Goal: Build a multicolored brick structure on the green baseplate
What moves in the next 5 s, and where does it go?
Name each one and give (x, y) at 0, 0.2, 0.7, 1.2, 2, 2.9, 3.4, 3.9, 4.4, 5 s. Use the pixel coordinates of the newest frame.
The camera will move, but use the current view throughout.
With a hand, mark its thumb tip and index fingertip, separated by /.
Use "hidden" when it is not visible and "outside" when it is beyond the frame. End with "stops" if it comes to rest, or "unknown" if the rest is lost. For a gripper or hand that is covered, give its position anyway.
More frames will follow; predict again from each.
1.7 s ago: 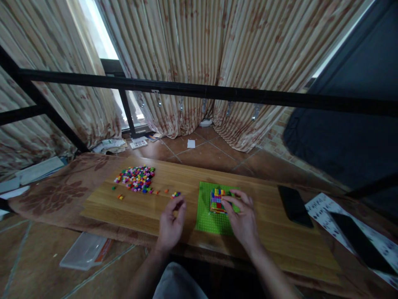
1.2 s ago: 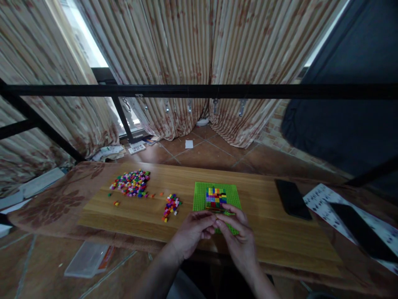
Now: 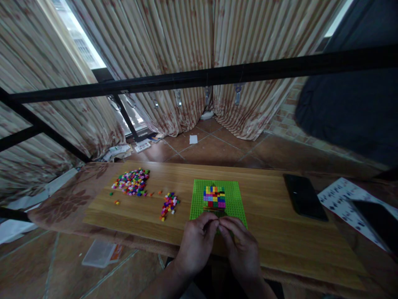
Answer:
left hand: (219, 223)/(222, 227) (220, 223)/(224, 225) (215, 213)/(220, 215) (216, 194)/(218, 195) (217, 193)/(218, 196) (219, 199)/(221, 196) (217, 199)/(221, 194) (162, 213)/(166, 210) (164, 222)/(165, 218) (175, 214)/(177, 215)
right hand: (222, 228)/(216, 223) (222, 226)/(218, 224) (226, 221)/(221, 214) (240, 205)/(234, 200) (229, 199)/(224, 194) (228, 200)/(223, 194) (228, 199)/(223, 194) (239, 211)/(236, 207) (245, 220)/(244, 214) (247, 223)/(246, 217)

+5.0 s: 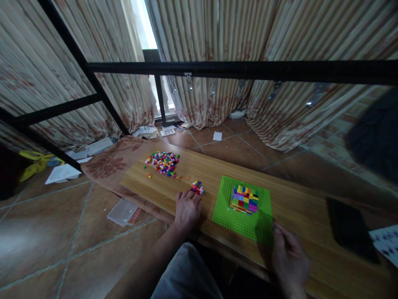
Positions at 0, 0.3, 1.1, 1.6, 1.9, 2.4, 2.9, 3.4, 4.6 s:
left hand: (200, 201)/(201, 201) (218, 198)/(223, 199) (248, 196)/(250, 199) (250, 202)/(251, 202) (248, 201)/(249, 203) (252, 196)/(253, 201) (250, 194)/(252, 198) (247, 196)/(252, 196) (250, 202)/(253, 199)
right hand: (277, 231)/(273, 225) (276, 230)/(271, 225) (275, 229)/(269, 223) (274, 229)/(268, 222) stops

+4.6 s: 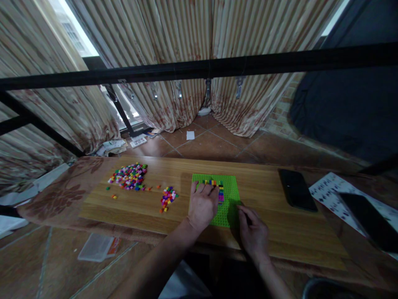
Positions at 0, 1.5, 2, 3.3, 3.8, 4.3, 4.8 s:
left hand: (217, 195)/(220, 191) (163, 210)/(167, 209) (170, 207)/(170, 203) (217, 191)/(219, 196) (218, 193)/(220, 195) (214, 192)/(218, 188) (214, 192)/(217, 191)

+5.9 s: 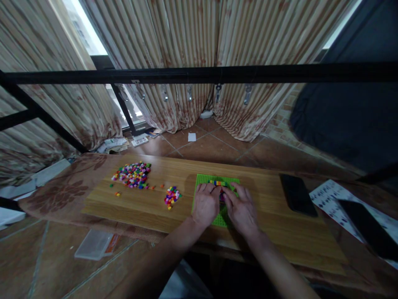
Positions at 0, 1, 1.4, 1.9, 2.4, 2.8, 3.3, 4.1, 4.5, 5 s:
small light pink brick: hidden hidden hidden hidden hidden hidden (189, 199) (219, 213) (227, 204) (228, 193)
left hand: (220, 194)/(222, 191) (173, 200)/(177, 195) (169, 208)/(167, 199) (166, 207)/(167, 198) (164, 206)/(166, 198) (165, 205)/(166, 197) (174, 208)/(173, 196) (215, 216)/(220, 210) (227, 207)/(229, 207) (226, 195)/(228, 195)
right hand: (226, 196)/(222, 188) (227, 211)/(225, 198) (187, 217)/(182, 213) (178, 200)/(173, 200) (178, 198)/(174, 199) (178, 198)/(173, 198) (188, 198)/(186, 196) (224, 211)/(219, 215) (234, 207)/(229, 213) (233, 192)/(230, 196)

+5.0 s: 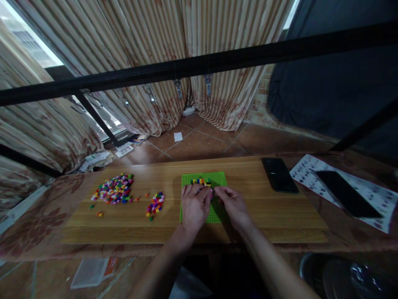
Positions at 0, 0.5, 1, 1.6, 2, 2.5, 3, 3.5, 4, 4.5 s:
left hand: (210, 193)/(212, 192) (204, 194)/(206, 190) (186, 197)/(189, 195) (148, 222)/(150, 217) (151, 223)/(152, 219) (150, 222)/(153, 216) (162, 226)/(169, 229) (183, 241)/(189, 241) (172, 238)/(177, 237) (191, 240)/(198, 249)
right hand: (215, 188)/(214, 192) (210, 187)/(212, 190) (209, 187)/(211, 189) (214, 201)/(214, 202) (166, 219)/(161, 220) (162, 214)/(160, 215) (167, 229)/(161, 226) (187, 246)/(175, 238) (206, 240)/(201, 234) (200, 245)/(197, 241)

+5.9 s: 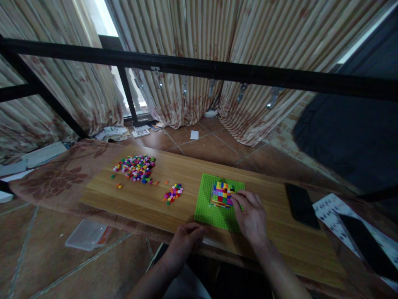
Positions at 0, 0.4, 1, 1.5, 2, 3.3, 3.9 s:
left hand: (207, 228)/(206, 237) (206, 227)/(206, 236) (208, 229)/(205, 238) (202, 223)/(206, 226) (205, 216)/(219, 224) (227, 205)/(233, 199) (220, 204)/(231, 194)
right hand: (233, 200)/(229, 196) (236, 203)/(231, 196) (235, 206)/(231, 196) (237, 213)/(233, 202) (209, 242)/(203, 243) (244, 206)/(244, 204) (245, 204)/(244, 202)

